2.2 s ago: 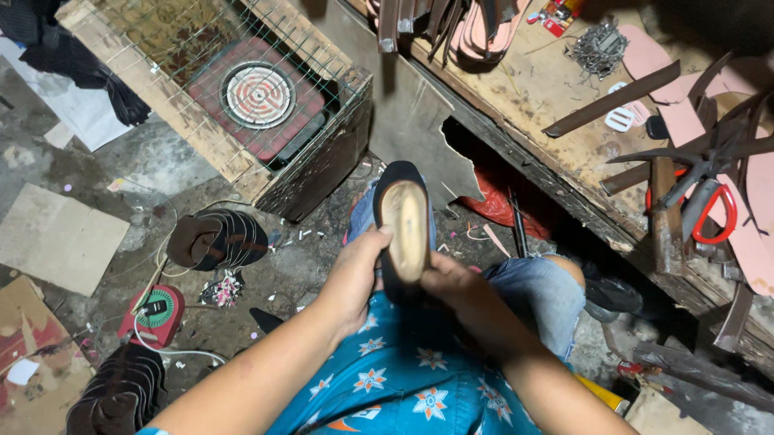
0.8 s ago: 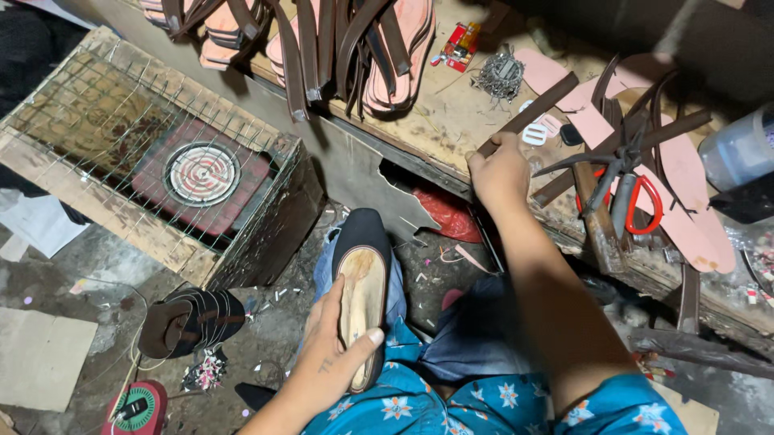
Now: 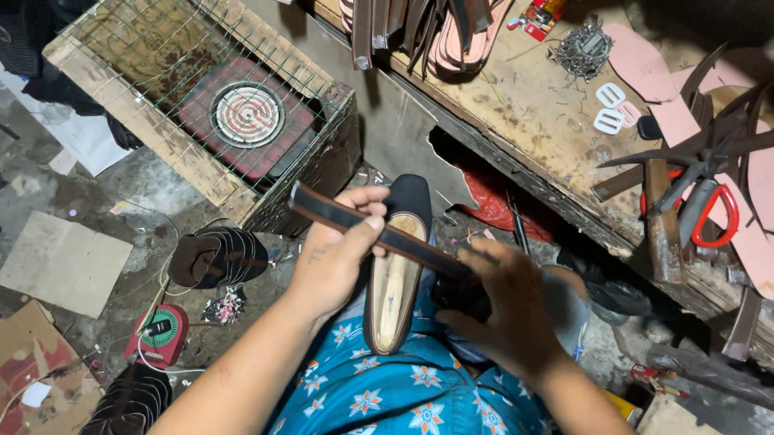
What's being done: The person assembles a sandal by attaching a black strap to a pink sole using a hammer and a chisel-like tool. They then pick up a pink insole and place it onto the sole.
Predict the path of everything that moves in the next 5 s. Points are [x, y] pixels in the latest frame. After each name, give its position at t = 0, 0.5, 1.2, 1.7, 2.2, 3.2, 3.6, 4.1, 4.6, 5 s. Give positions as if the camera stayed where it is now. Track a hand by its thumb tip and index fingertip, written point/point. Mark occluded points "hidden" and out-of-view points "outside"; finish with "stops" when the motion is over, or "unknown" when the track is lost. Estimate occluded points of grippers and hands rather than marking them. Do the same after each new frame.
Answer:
black shoe on a wooden last: [397, 263] [397, 263] [395, 264] [416, 270] [436, 260] [466, 277] stops
black strap with brown edging: [377, 232] [374, 240] [395, 242] [409, 281] [440, 269] hidden hidden hidden hidden hidden
left hand: [381, 221]/[385, 197] [348, 206]/[358, 219] [362, 251]/[372, 258] [368, 262]/[410, 273] [413, 256]/[415, 228] [453, 309]/[464, 241] [456, 305]/[468, 249] [460, 303]/[471, 252] [450, 299]/[451, 291] [454, 296]/[454, 290]
right hand: [453, 306]/[467, 261] [444, 284]/[453, 298] [427, 270]/[414, 277] [432, 276]/[417, 279] [458, 318]/[451, 279] [477, 260]/[477, 247] [484, 268]/[479, 255] [483, 277]/[472, 259] stops

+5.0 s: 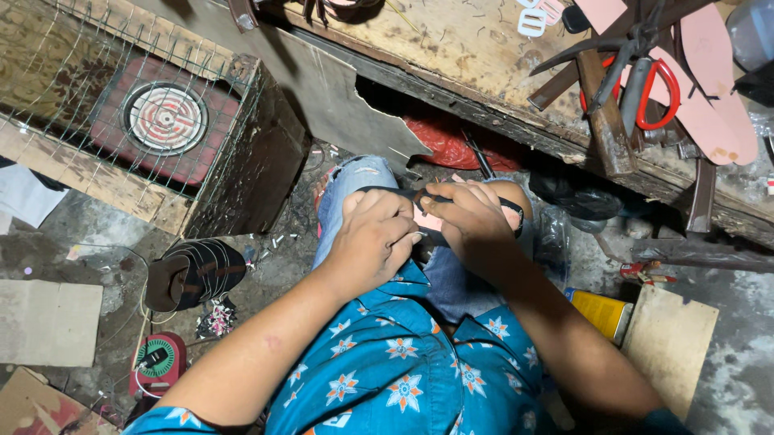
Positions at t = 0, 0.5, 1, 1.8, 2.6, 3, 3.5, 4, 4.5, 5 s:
black shoe on a wooden last: [427, 217] [426, 218] [423, 222] [440, 216] [439, 215] [435, 216] [437, 212] [444, 221] [437, 217] [390, 189]
black strap with brown edging: hidden hidden hidden [428, 212] [428, 207] [420, 217] [423, 222] [427, 227] [432, 233] [390, 192]
wooden-handled hammer: [601, 106] [601, 106] [601, 106] [593, 93] [573, 139] [481, 233] [469, 243] [504, 246] [623, 98] [637, 87]
left hand: [415, 243]/[413, 236] [415, 239]/[408, 224] [414, 240]/[406, 219] [417, 229]/[413, 222] [422, 237]/[419, 203] [426, 240]/[412, 176] [426, 236]/[407, 175] [425, 254]/[426, 194] [402, 239]/[430, 195] [345, 178]/[415, 197]
right hand: [447, 220]/[425, 204] [437, 231]/[425, 204] [428, 241]/[426, 211] [542, 150]/[560, 124] [541, 199]/[571, 169] [482, 268]/[495, 236] [478, 285]/[488, 237] [497, 272]/[516, 231] [604, 140]/[641, 99] [468, 202]/[474, 159]

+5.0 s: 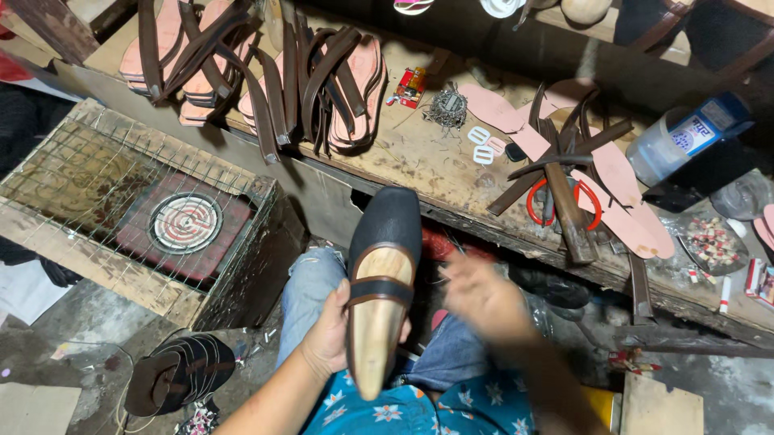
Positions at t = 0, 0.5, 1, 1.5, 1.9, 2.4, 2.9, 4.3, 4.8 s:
black shoe on a wooden last: [381, 288] [428, 311] [414, 309] [427, 308] [434, 310] [427, 317] [399, 304] [454, 302] [433, 307]
black strap with brown edging: [381, 290] [447, 341] [418, 355] [433, 347] [439, 353] [433, 355] [435, 325] [467, 299] [437, 302]
left hand: [343, 279]/[402, 293] [420, 328]/[427, 251] [408, 294]/[403, 246] [402, 300]/[398, 242] [402, 303]/[407, 246] [388, 301]/[406, 257] [361, 274]/[354, 231] unknown
right hand: [448, 297]/[451, 260] [420, 356]/[402, 301] [430, 341]/[403, 329] [454, 316]/[428, 318] [458, 317]/[420, 331] [456, 326]/[438, 318] [463, 315]/[425, 319] [520, 337]/[475, 322] [484, 338]/[455, 328]

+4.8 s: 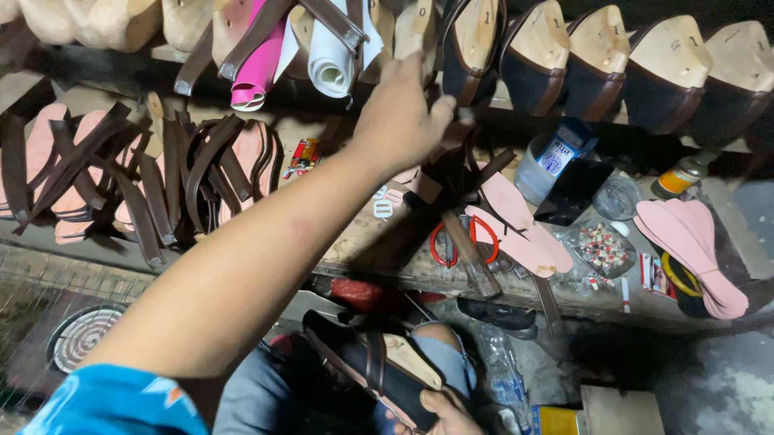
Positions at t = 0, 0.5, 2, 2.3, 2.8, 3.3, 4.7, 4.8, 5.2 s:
black shoe on a wooden last: [373, 369] [377, 372] [431, 57] [438, 27] hidden hidden hidden hidden hidden
black strap with brown edging: [375, 361] hidden [411, 18] hidden hidden hidden hidden hidden hidden
bare wooden shoe last: [417, 34] [422, 22] [274, 378] [269, 378] [283, 385] [344, 392] [347, 229] [348, 215] [348, 215]
left hand: [449, 97]/[418, 56] [434, 35]/[417, 36] [211, 411]/[242, 388] [217, 408]/[255, 405] [232, 395]/[268, 400] [264, 396]/[278, 407] outside outside [242, 373]/[237, 359]
right hand: [427, 390]/[400, 384] [420, 390]/[402, 380] [418, 65]/[427, 66] [415, 34]/[480, 12] [361, 335]/[361, 295] [414, 382]/[411, 363] [361, 267]/[380, 219] [361, 254]/[382, 209] [358, 247]/[381, 204]

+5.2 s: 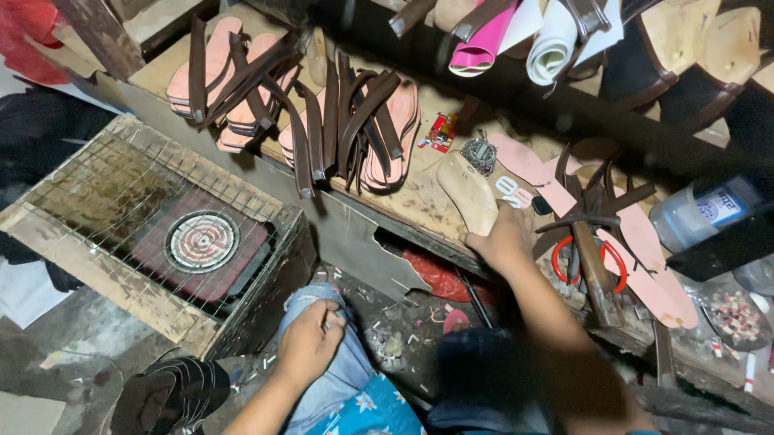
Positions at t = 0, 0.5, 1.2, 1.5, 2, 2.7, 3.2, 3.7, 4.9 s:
bare wooden shoe last: [475, 203] [487, 223] stops
stack of pink printed insoles: [393, 130] [395, 132] [413, 113] [423, 120] [416, 132] [440, 205] [482, 338] [446, 385] [452, 392]
pink insole template: [636, 230] [636, 230] [636, 230] [636, 230] [636, 230] [636, 230] [636, 230] [636, 230] [652, 242]
long dark strap with brown edging: hidden hidden hidden [394, 143] [384, 144] [389, 174] [398, 166] [414, 200] [414, 200]
left hand: [343, 319]/[338, 304] [348, 311]/[347, 307] [347, 308]/[347, 304] [356, 300]/[351, 300] [403, 159]/[402, 160] [379, 116]/[385, 125] [395, 147]/[381, 132] [394, 349]/[394, 319] [390, 362]/[398, 332]
right hand: [467, 236]/[503, 201] [393, 179]/[392, 184] [421, 168]/[439, 159] [434, 169]/[438, 173] [424, 190]/[428, 190] [471, 266]/[470, 255] [554, 399]/[533, 370] [577, 376]/[570, 366] [672, 276]/[679, 278]

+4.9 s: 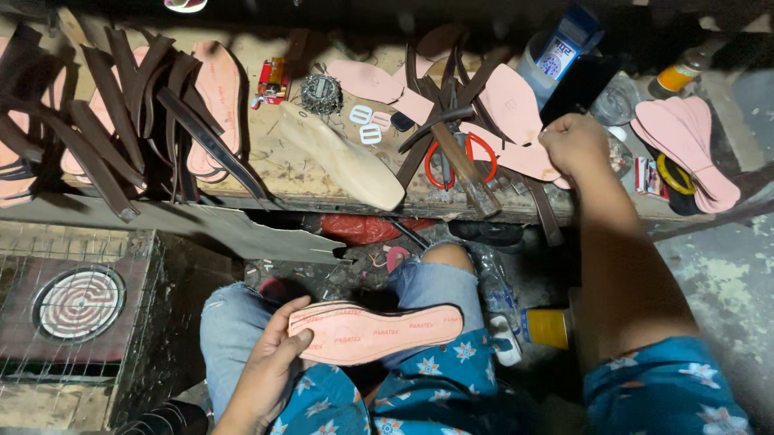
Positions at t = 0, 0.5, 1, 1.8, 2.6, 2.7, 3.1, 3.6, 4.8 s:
stack of pink printed insoles: [375, 332] [376, 312] [355, 313] [356, 319] [369, 312] [369, 314] [372, 313] [373, 312] [369, 321]
pink insole template: [518, 111] [417, 269] [368, 309] [365, 321] [369, 320] [370, 321] [374, 321] [372, 319] [360, 315]
left hand: [308, 333]/[310, 300] [328, 318]/[323, 271] [336, 335]/[332, 271] [339, 347]/[337, 290] [329, 325]/[319, 301] [326, 326]/[315, 303] stops
right hand: [544, 136]/[551, 135] [476, 281]/[468, 265] [400, 346]/[401, 282] [400, 353]/[402, 293] [412, 347]/[406, 293] [424, 343]/[418, 293] [431, 343]/[428, 300] [423, 338]/[418, 288] [306, 187]/[302, 179]

